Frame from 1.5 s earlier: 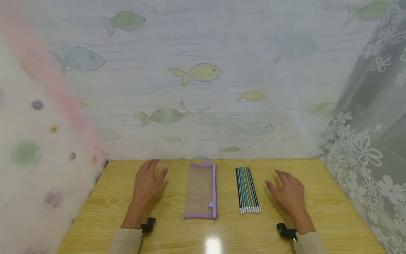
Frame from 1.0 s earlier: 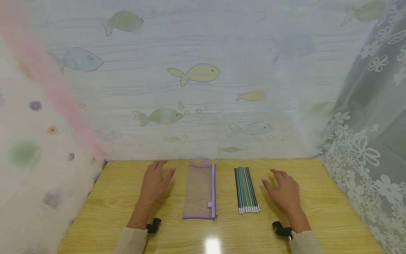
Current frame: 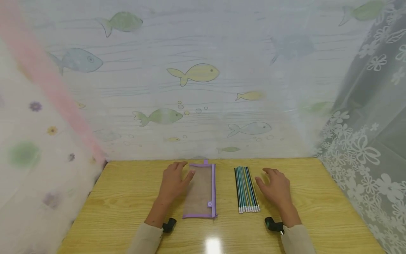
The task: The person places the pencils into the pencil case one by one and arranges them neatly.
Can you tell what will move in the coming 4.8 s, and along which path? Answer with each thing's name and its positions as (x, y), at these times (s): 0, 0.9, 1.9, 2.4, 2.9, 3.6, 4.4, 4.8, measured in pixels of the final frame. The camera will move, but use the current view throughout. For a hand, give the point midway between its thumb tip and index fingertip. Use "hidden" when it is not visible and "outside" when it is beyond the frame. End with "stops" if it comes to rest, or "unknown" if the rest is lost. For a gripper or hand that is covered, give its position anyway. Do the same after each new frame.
left hand: (189, 167) (205, 172) (213, 182) stops
right hand: (258, 173) (252, 173) (253, 187) (255, 189) (254, 189) (255, 190) (254, 187) (246, 186)

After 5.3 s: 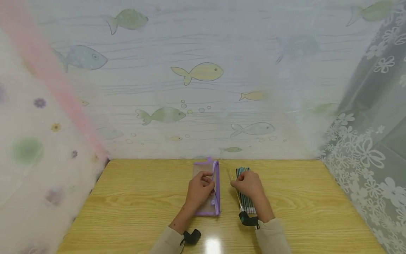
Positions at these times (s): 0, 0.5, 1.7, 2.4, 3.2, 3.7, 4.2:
yellow striped pencil: (235, 190) (227, 191) (220, 189) hidden hidden hidden hidden
right hand: (234, 185) (225, 185) (218, 186) (220, 184) (243, 180) (252, 183) (253, 187)

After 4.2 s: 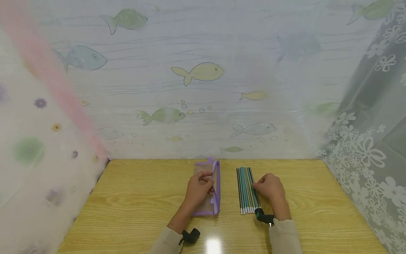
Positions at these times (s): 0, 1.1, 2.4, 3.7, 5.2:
black striped pencil: (255, 190) (256, 189) (251, 185) (232, 189) (222, 192)
right hand: (254, 187) (254, 188) (250, 186) (232, 188) (221, 187)

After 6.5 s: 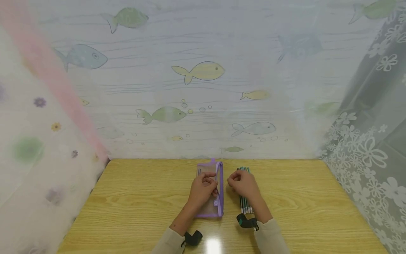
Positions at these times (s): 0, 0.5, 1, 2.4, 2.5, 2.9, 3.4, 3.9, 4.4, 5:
teal striped pencil: hidden hidden (253, 190) (253, 190) (253, 190) (254, 190) (254, 190) (253, 188) (246, 188) (240, 187)
right hand: (228, 180) (238, 179) (248, 180) (252, 188) (251, 188) (251, 188) (251, 187) (250, 187) (244, 185) (239, 186)

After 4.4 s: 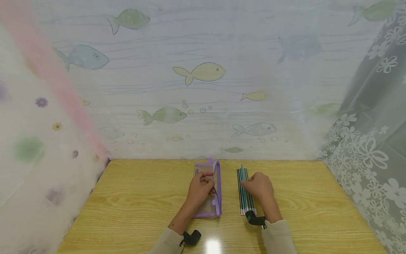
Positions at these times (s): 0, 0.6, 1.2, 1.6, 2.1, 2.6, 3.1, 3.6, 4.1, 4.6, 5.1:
teal striped pencil: (246, 188) (240, 188) (233, 189) (228, 190) (224, 191) (222, 190) (220, 189) (219, 189) (218, 189) hidden hidden
right hand: (244, 186) (239, 187) (231, 189) (226, 188) (222, 188) (221, 185) (219, 185) (218, 185) (218, 186) (228, 181) (240, 179)

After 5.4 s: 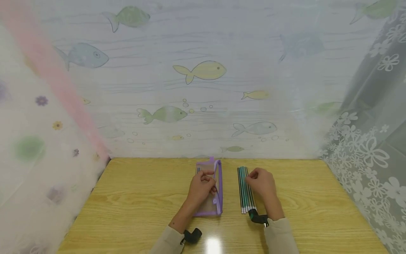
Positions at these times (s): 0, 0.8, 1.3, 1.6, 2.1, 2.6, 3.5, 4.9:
yellow striped pencil: (251, 190) (252, 190) (253, 190) (254, 189) (253, 184) (246, 184) (232, 186) (224, 187)
right hand: (247, 179) (251, 187) (251, 186) (252, 186) (252, 183) (247, 182) (229, 185) (222, 184)

